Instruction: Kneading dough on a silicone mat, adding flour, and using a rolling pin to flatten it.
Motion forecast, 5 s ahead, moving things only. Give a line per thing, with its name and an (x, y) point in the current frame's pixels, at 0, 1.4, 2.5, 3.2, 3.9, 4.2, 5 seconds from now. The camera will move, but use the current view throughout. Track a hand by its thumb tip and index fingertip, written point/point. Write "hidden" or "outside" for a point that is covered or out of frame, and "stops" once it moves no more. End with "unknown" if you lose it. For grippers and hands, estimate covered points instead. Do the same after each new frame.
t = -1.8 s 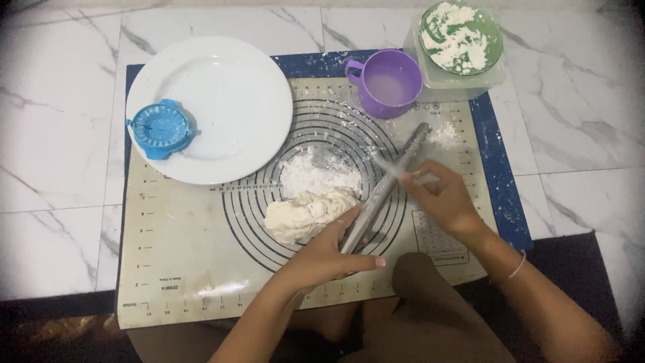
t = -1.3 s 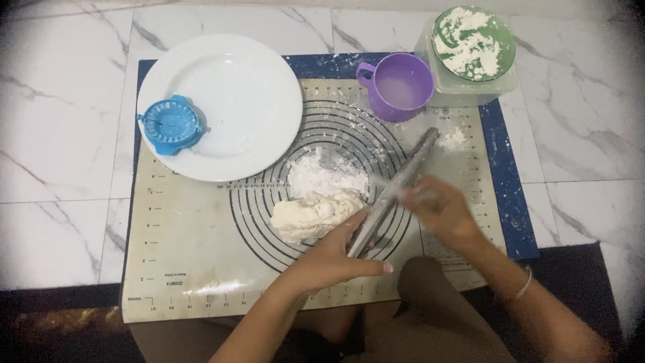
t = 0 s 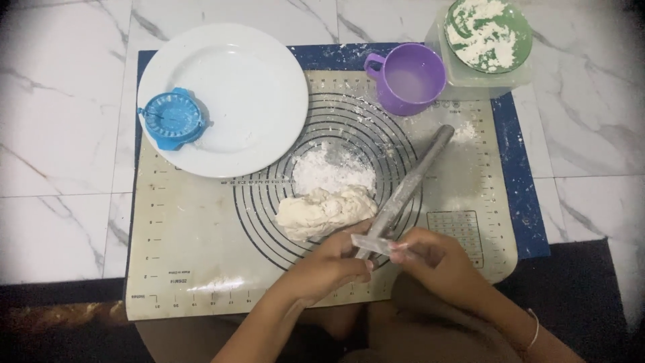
clear plastic scraper: (383, 246) (388, 230) (389, 220) (400, 198) (398, 205) (393, 208) (403, 198)
right hand: (397, 261)/(397, 259) (395, 238)/(397, 242) (398, 226)/(394, 231) (407, 213)/(414, 217) (407, 216)/(404, 216) (404, 218)/(402, 221) (410, 211)/(412, 210)

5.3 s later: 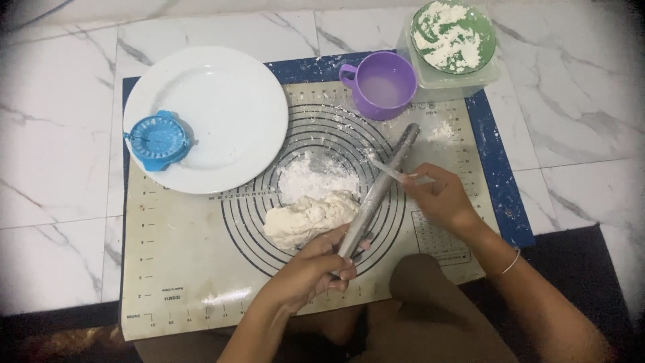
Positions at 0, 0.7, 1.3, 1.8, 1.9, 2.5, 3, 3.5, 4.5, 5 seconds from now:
clear plastic scraper: (395, 174) (382, 199) (380, 202) (371, 225) (375, 222) (396, 164) (398, 167) (404, 149) (400, 158) (386, 191)
right hand: (404, 184)/(404, 186) (388, 209)/(389, 208) (388, 212)/(409, 231) (383, 239)/(383, 237) (386, 231)/(380, 227) (403, 173)/(407, 180) (407, 174)/(408, 177) (413, 157)/(411, 156) (407, 167)/(407, 168) (394, 200)/(394, 201)

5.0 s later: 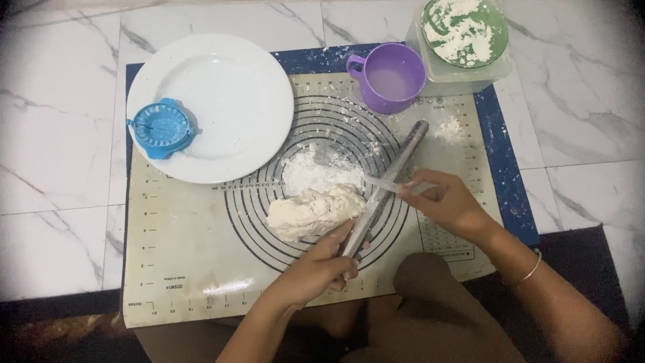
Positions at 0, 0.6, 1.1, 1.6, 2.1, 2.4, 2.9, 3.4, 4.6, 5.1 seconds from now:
clear plastic scraper: (393, 187) (393, 185) (396, 184) (395, 189) (382, 207) (396, 197) (377, 255) (383, 224) (380, 215) (370, 232)
left hand: (351, 270)/(358, 222) (350, 272)/(360, 225) (352, 273)/(359, 225) (353, 272)/(361, 223) (350, 271)/(360, 223) (357, 277)/(365, 224) (368, 269)/(375, 220) (355, 263)/(372, 224) (357, 275)/(370, 218) (354, 271)/(370, 239)
right hand: (401, 196)/(400, 197) (401, 193)/(401, 196) (408, 189)/(408, 194) (402, 195)/(401, 194) (396, 219)/(394, 214) (409, 214)/(406, 204) (399, 272)/(396, 266) (397, 237)/(399, 242) (392, 225)/(393, 227) (385, 245)/(381, 241)

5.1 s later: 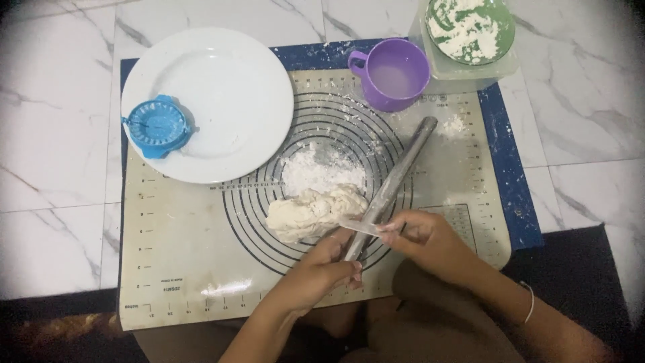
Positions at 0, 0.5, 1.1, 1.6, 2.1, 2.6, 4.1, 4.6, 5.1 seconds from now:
clear plastic scraper: (371, 229) (387, 195) (395, 186) (381, 209) (400, 175) (387, 201) (401, 164) (373, 223) (382, 197)
left hand: (355, 269)/(371, 236) (355, 272)/(369, 217) (354, 271)/(369, 218) (357, 274)/(369, 219) (353, 271)/(367, 218) (353, 272)/(369, 215) (354, 273)/(366, 216) (353, 274)/(368, 223) (353, 274)/(362, 221)
right hand: (386, 242)/(382, 238) (397, 210)/(397, 208) (407, 199)/(406, 196) (395, 223)/(391, 221) (407, 187)/(408, 186) (400, 210)/(399, 211) (412, 181)/(407, 177) (389, 236)/(384, 231) (395, 214)/(394, 208)

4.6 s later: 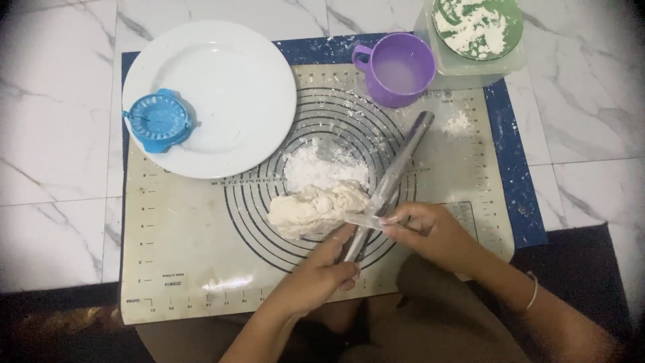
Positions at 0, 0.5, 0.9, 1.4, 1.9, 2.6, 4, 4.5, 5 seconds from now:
metal rolling pin: (388, 187) (387, 185) (387, 188) (388, 185) (388, 190) (394, 187) (401, 185) (404, 186) (410, 167)
clear plastic scraper: (374, 222) (382, 196) (381, 200) (384, 194) (398, 198) (384, 220) (364, 263) (362, 265) (382, 256)
left hand: (353, 273)/(368, 221) (353, 272)/(362, 220) (353, 274)/(362, 221) (353, 273)/(363, 219) (348, 269)/(363, 219) (364, 276)/(371, 226) (368, 277)/(356, 215) (381, 277)/(359, 213) (354, 257)/(364, 216)
right hand: (389, 235)/(385, 230) (396, 212)/(395, 206) (394, 214)/(396, 212) (395, 206)/(393, 203) (412, 220)/(406, 202) (405, 237)/(399, 232) (383, 276)/(377, 276) (381, 278)/(372, 275) (405, 268)/(396, 265)

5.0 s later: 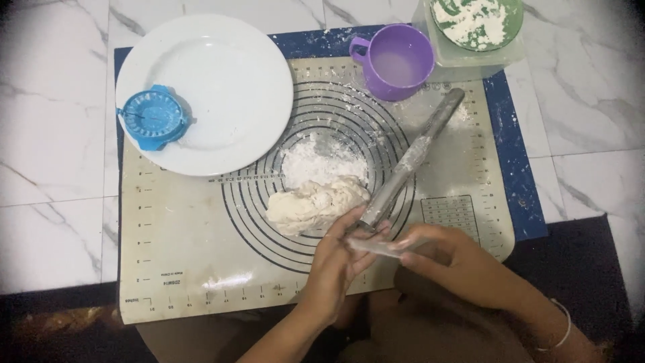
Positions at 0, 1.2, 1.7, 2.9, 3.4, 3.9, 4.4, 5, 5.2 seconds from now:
metal rolling pin: (411, 158) (420, 162) (421, 162) (393, 165) (394, 171) (395, 170) (400, 177) stops
clear plastic scraper: (383, 249) (385, 237) (382, 236) (393, 203) (380, 218) (387, 210) (398, 196) (398, 195) (394, 203)
left hand: (355, 250)/(365, 209) (372, 236)/(376, 220) (379, 245)/(375, 220) (356, 225)/(367, 250) (366, 242)/(373, 242) (364, 242)/(362, 261) (367, 250)/(365, 263) (371, 255)/(370, 252) (372, 255)/(372, 256)
right hand: (406, 261)/(397, 258) (407, 253)/(402, 252) (399, 250)/(392, 251) (408, 216)/(407, 213) (391, 233)/(388, 223) (398, 220)/(400, 225) (412, 207)/(409, 202) (409, 212)/(407, 209) (405, 215)/(407, 217)

